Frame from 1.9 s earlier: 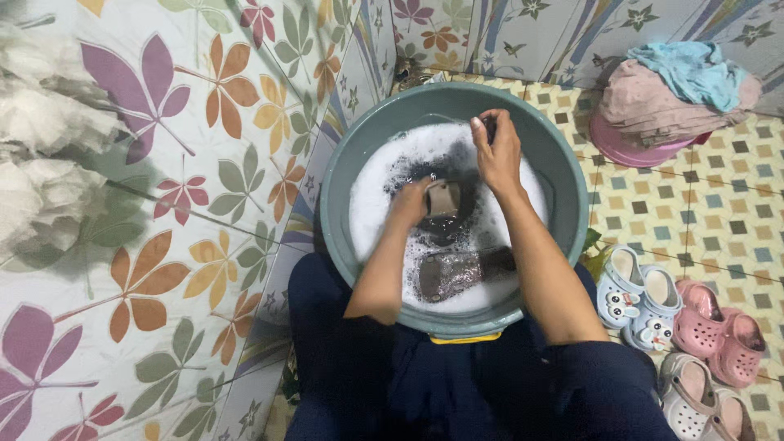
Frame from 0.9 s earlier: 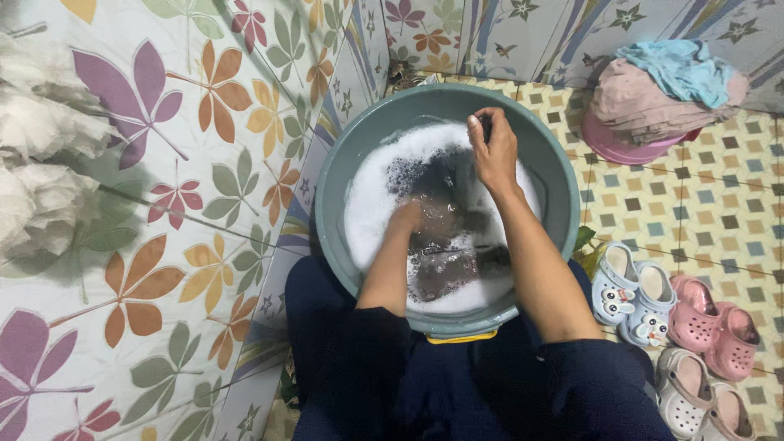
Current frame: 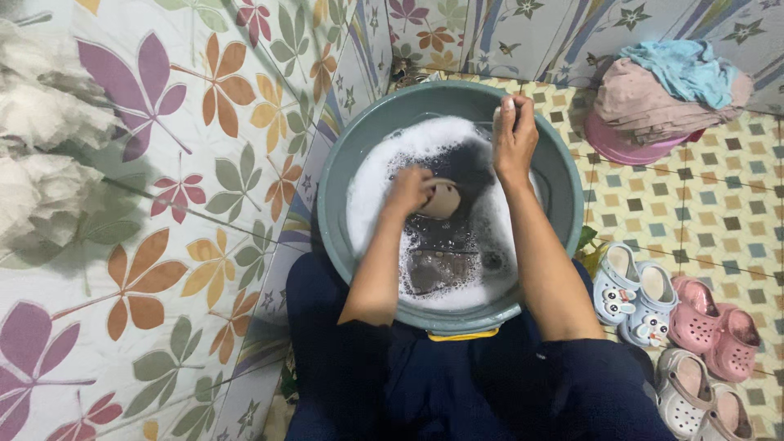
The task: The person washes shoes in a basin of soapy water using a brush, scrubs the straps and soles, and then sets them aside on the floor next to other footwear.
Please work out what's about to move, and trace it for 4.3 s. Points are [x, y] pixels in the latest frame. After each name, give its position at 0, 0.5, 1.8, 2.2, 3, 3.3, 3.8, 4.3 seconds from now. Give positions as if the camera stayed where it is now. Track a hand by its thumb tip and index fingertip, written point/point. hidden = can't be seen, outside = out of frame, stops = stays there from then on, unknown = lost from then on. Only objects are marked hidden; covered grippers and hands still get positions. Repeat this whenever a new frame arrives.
tan slide sandal: [440, 200] [456, 183] outside outside [717, 382] [698, 433] [669, 440] [703, 417]
small dark scrub brush: [514, 114] [476, 140] outside outside [745, 415] [722, 435] [677, 431] [704, 332]
left hand: [429, 194]/[431, 176] [435, 171]/[434, 162] [685, 200]/[699, 179] [658, 235]/[670, 223] [639, 242]/[645, 228] [638, 236]/[647, 224] [635, 231]/[643, 219] [601, 169]/[601, 161]
right hand: [507, 102]/[506, 102] [455, 153]/[469, 134] outside [774, 339]/outside [739, 390]/[756, 388] [696, 420]/[707, 408] [658, 410]/[677, 405] [729, 317]/[706, 309]

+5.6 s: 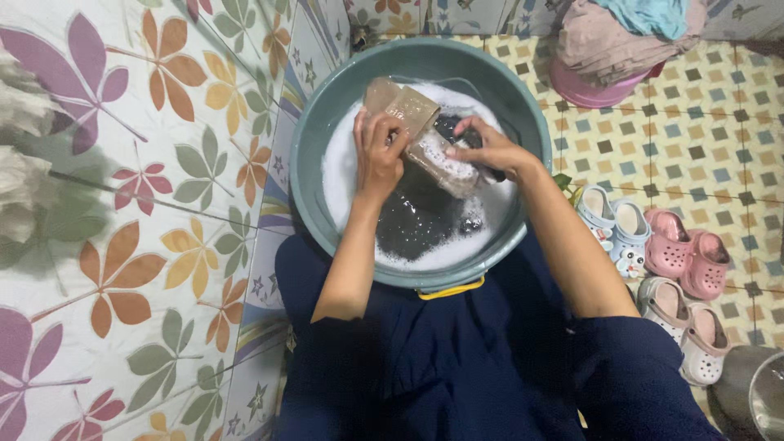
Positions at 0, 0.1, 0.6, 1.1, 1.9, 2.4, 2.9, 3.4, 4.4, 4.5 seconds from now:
tan slide sandal: [423, 135] [424, 137] [440, 119] [465, 105] [526, 103] [520, 102] [509, 98] [482, 106] [478, 113] [478, 113]
small dark scrub brush: [478, 149] [468, 150] [478, 143] [633, 186] hidden hidden hidden hidden hidden hidden
yellow soap pouch: [575, 195] [575, 195] [575, 195] [575, 195] [573, 196] [613, 166] [581, 127] [529, 132] [520, 133] [521, 134]
left hand: [397, 147]/[407, 136] [386, 147]/[400, 124] [408, 103]/[442, 92] [418, 75]/[476, 77] [484, 72]/[540, 78] [489, 85]/[510, 84] [504, 111]/[480, 85] [520, 143]/[437, 88] [517, 140]/[435, 106] [514, 138]/[435, 106]
right hand: [448, 159]/[456, 135] [448, 165]/[453, 132] [457, 157]/[478, 126] [643, 152]/[648, 142] [573, 210]/[581, 206] [629, 171]/[633, 172] [608, 111]/[606, 110] [542, 111]/[541, 102] [536, 116]/[535, 109] [536, 117]/[536, 109]

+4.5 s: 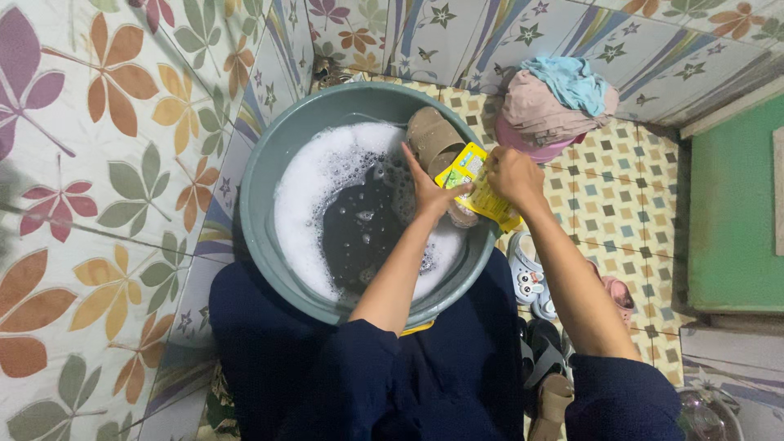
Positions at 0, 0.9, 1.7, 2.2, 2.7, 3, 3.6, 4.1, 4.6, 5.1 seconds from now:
tan slide sandal: [441, 159] [448, 159] [440, 158] [433, 159] [453, 151] [462, 153] [433, 139] [344, 138] [331, 142] [334, 141]
small dark scrub brush: hidden hidden hidden hidden hidden hidden [543, 203] [351, 165] [340, 164] [343, 185]
yellow soap pouch: [479, 185] [487, 186] [495, 200] [553, 216] [531, 245] [519, 258] stops
left hand: [472, 187]/[400, 145] [477, 189]/[408, 142] [468, 178]/[403, 142] [429, 159]/[393, 147] [445, 152]/[428, 134] [447, 156]/[458, 137] [391, 130]/[435, 120] [306, 134]/[363, 154] [296, 142]/[352, 152] [295, 143]/[345, 138]
right hand: [492, 171]/[492, 163] [497, 163]/[503, 162] [506, 175]/[510, 173] [571, 216]/[572, 214] [538, 251]/[541, 251] [542, 257]/[545, 260] [559, 206]/[551, 179] [361, 183]/[362, 171] [346, 190]/[352, 171] [354, 207]/[370, 202]

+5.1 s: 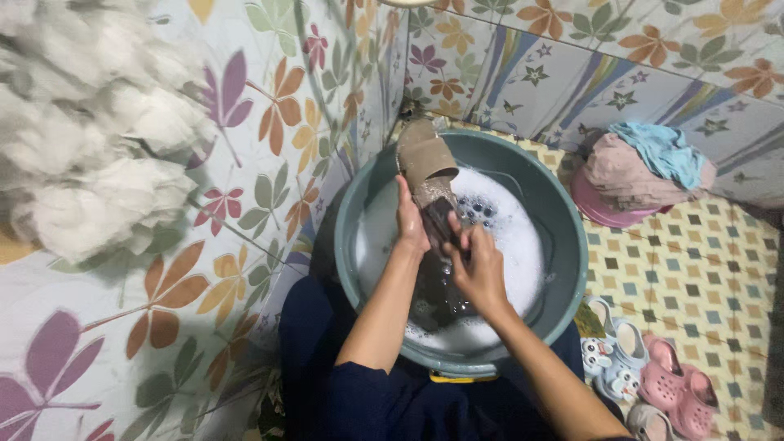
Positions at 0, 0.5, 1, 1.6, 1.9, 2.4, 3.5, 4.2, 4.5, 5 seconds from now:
tan slide sandal: [430, 179] [411, 173] [419, 179] [432, 186] [444, 188] [440, 190] [442, 193] [445, 193] [445, 195] [430, 190]
small dark scrub brush: [441, 222] [432, 227] [428, 196] [442, 200] [444, 212] [449, 235] [448, 237] [449, 250] [472, 192] [448, 192]
left hand: [395, 176]/[440, 177] [375, 171]/[424, 173] [388, 175]/[433, 179] [401, 174]/[447, 192] [410, 177]/[454, 198] [407, 175]/[452, 187] [411, 181]/[458, 191] [414, 182]/[459, 190] [418, 175]/[447, 179] [406, 174]/[437, 174]
right hand: [447, 242]/[465, 241] [441, 253]/[464, 252] [434, 217]/[452, 213] [448, 225]/[462, 221] [456, 241]/[465, 233] [462, 263]/[477, 265] [464, 258]/[464, 253] [467, 266]/[465, 257] [481, 197]/[491, 180] [452, 214]/[444, 176]

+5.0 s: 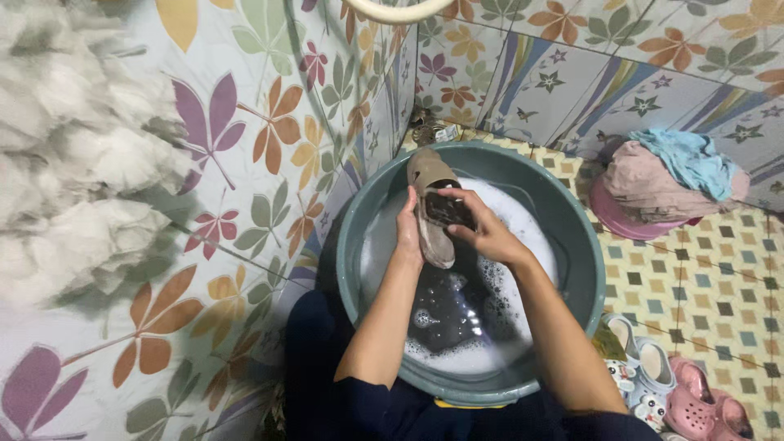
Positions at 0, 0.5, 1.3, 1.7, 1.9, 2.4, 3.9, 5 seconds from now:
tan slide sandal: [432, 205] [437, 193] [452, 222] [432, 201] [449, 215] [452, 200] [452, 198] [453, 216]
small dark scrub brush: [448, 209] [436, 238] [453, 219] [425, 272] [452, 225] [446, 245] [443, 241] [455, 217]
left hand: [408, 189]/[440, 189] [413, 185]/[442, 187] [436, 201]/[457, 198] [410, 186]/[441, 199] [430, 193]/[452, 200] [428, 195]/[456, 204] [424, 197]/[445, 188] [437, 197]/[462, 194]
right hand: [453, 232]/[445, 193] [421, 245]/[435, 223] [436, 228]/[444, 210] [412, 282]/[419, 255] [434, 237]/[444, 216] [428, 257]/[437, 235] [425, 250]/[415, 225] [443, 224]/[433, 194]

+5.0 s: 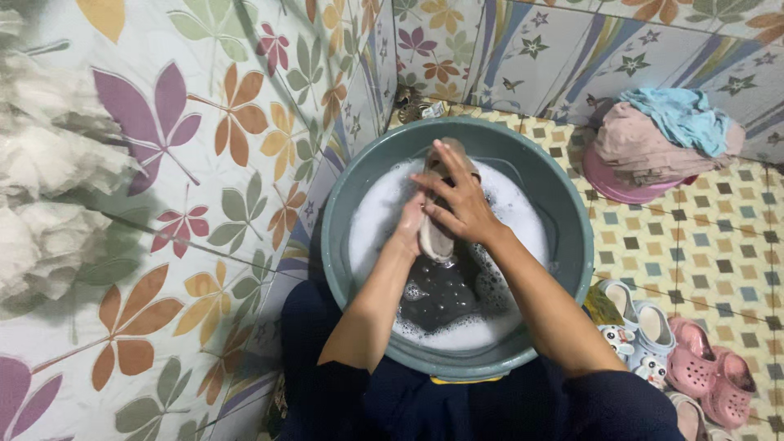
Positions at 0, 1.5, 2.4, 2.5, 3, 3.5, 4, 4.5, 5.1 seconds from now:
tan slide sandal: [442, 200] [437, 179] [450, 202] [446, 199] [454, 207] [440, 179] [425, 177] [425, 168] [427, 160]
small dark scrub brush: [441, 200] [417, 236] [450, 190] [446, 191] [455, 192] [432, 209] [417, 231] [422, 236] [442, 209]
left hand: [425, 181]/[451, 176] [406, 174]/[444, 180] [436, 184]/[457, 186] [431, 187]/[454, 178] [440, 192]/[463, 192] [413, 178]/[436, 175] [398, 167]/[433, 173] [400, 168]/[438, 174] [409, 171]/[432, 170]
right hand: [429, 208]/[417, 179] [401, 261]/[396, 223] [434, 191]/[442, 146] [428, 198]/[435, 151] [435, 196]/[444, 150] [417, 227]/[412, 186] [403, 254]/[392, 218] [407, 242]/[420, 222] [434, 206]/[457, 193]

